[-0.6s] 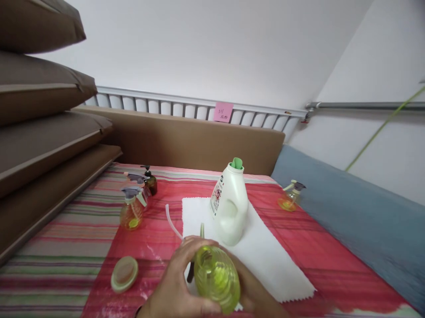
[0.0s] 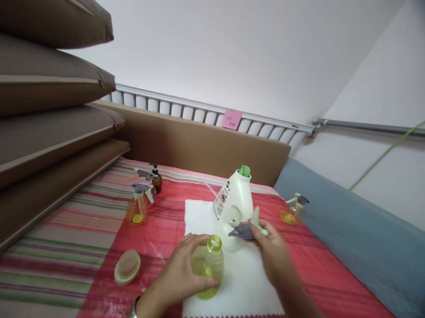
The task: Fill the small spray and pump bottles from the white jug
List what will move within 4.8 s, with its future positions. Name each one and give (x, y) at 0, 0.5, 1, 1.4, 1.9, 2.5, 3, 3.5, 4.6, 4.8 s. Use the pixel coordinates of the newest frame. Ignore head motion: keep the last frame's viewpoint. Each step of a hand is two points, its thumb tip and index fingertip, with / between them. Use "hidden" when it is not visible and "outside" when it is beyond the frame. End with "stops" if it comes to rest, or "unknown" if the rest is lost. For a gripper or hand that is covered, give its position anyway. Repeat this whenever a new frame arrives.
clear yellow spray bottle: (208, 266) (206, 254) (207, 251) (212, 258) (213, 255) (214, 260) (205, 255) (207, 256) stops
grey trigger spray head with tube: (246, 230) (291, 243) (276, 248) (226, 242) (224, 239) (225, 244) (214, 244) (215, 251) (219, 251) (222, 249)
left hand: (214, 283)/(210, 238) (212, 269)/(207, 235) (214, 271)/(208, 236) (223, 281)/(214, 242) (223, 282)/(214, 241) (221, 277)/(219, 238) (216, 254)/(215, 240) (218, 258)/(218, 244) (222, 265)/(213, 242) (222, 272)/(214, 241)
right hand: (250, 224)/(249, 221) (311, 253)/(289, 243) (311, 250)/(283, 248) (232, 242)/(230, 243) (218, 231)/(215, 223) (216, 221)/(215, 223) (204, 227)/(207, 223) (216, 246)/(211, 254) (227, 229)/(206, 233) (219, 241)/(208, 244)

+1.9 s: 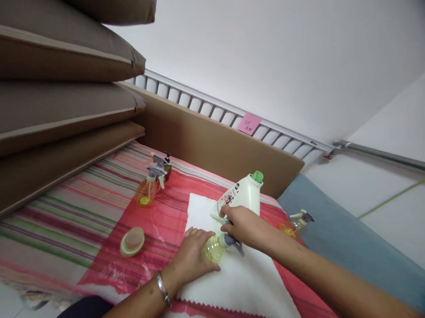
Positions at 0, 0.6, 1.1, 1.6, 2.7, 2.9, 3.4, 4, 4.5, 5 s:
grey trigger spray head with tube: (229, 235) (228, 240) (219, 237) (220, 244) (227, 244) (228, 243) (220, 236) (224, 229) stops
left hand: (220, 274)/(216, 236) (219, 269)/(222, 234) (219, 248)/(218, 234) (220, 251)/(220, 239) (222, 258)/(216, 236) (220, 265)/(216, 235) (219, 265)/(215, 237) (222, 267)/(217, 238) (220, 263)/(214, 235) (218, 263)/(216, 232)
right hand: (224, 227)/(221, 219) (222, 217)/(220, 219) (212, 220)/(213, 217) (221, 239)/(215, 246) (234, 226)/(214, 226) (225, 236)/(213, 236) (222, 239)/(216, 234) (221, 233)/(225, 229) (234, 230)/(228, 222) (216, 239)/(212, 227)

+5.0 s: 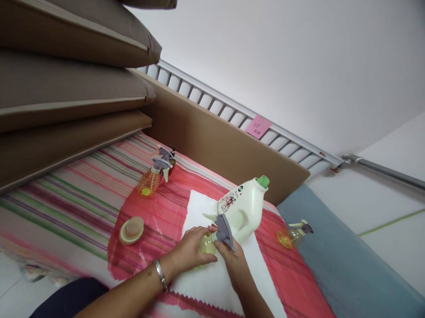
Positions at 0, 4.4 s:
clear yellow spray bottle: (209, 245) (312, 261)
grey trigger spray head with tube: (224, 231) (330, 247)
clear yellow spray bottle: (149, 182) outside
grey trigger spray head with tube: (161, 165) (258, 296)
left hand: (215, 261)/(216, 231) outside
right hand: (216, 238)/(213, 225) outside

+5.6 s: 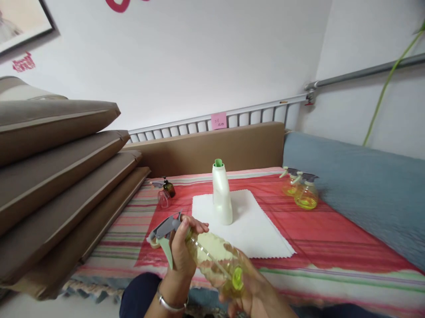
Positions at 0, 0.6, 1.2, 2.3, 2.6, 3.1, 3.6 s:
white detergent jug with green spout: (222, 193) (222, 193) (222, 193) (222, 193) (221, 197) (253, 227) hidden
clear yellow spray bottle: (218, 263) (225, 265) (226, 252) (205, 240) stops
grey trigger spray head with tube: (166, 231) (149, 231) (189, 238) (197, 242) (198, 241) (196, 238) (202, 233)
left hand: (189, 219)/(194, 228) (172, 216)/(175, 216) (211, 235)/(210, 223) (206, 236)/(202, 227) (208, 236)/(203, 227) (209, 236)/(205, 228) (214, 232)/(208, 225)
right hand: (242, 270)/(223, 246) (246, 285)/(238, 249) (248, 259)/(231, 242) (228, 197)/(234, 193) (217, 192)/(223, 197) (259, 221)/(268, 229) unknown

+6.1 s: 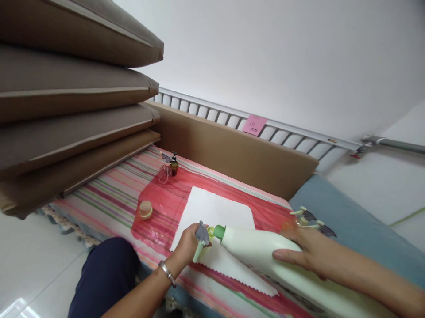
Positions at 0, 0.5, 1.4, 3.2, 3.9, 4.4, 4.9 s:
white detergent jug with green spout: (286, 267) (285, 266) (288, 266) (288, 266) (292, 269) (294, 270) (281, 274)
grey trigger spray head with tube: (202, 234) (202, 234) (202, 234) (202, 234) (202, 235) (200, 234) (193, 227)
left hand: (213, 242)/(210, 229) (213, 242)/(210, 229) (213, 242)/(209, 229) (214, 242)/(210, 229) (214, 243)/(209, 228) (213, 241)/(209, 228) (207, 236)/(202, 222)

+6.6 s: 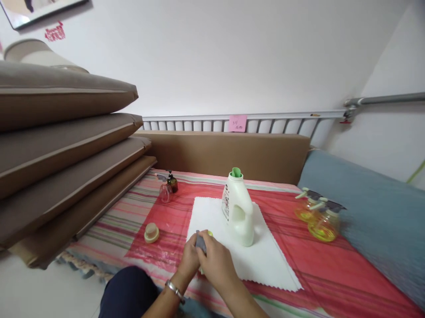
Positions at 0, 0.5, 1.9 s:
clear yellow spray bottle: (208, 240) (208, 253) (207, 252)
grey trigger spray head with tube: (201, 244) (234, 211) (219, 238)
left hand: (208, 242)/(208, 237) (212, 249)/(202, 230) (212, 248)/(207, 234)
right hand: (202, 246)/(198, 235) (232, 216)/(229, 202) (221, 227)/(218, 221)

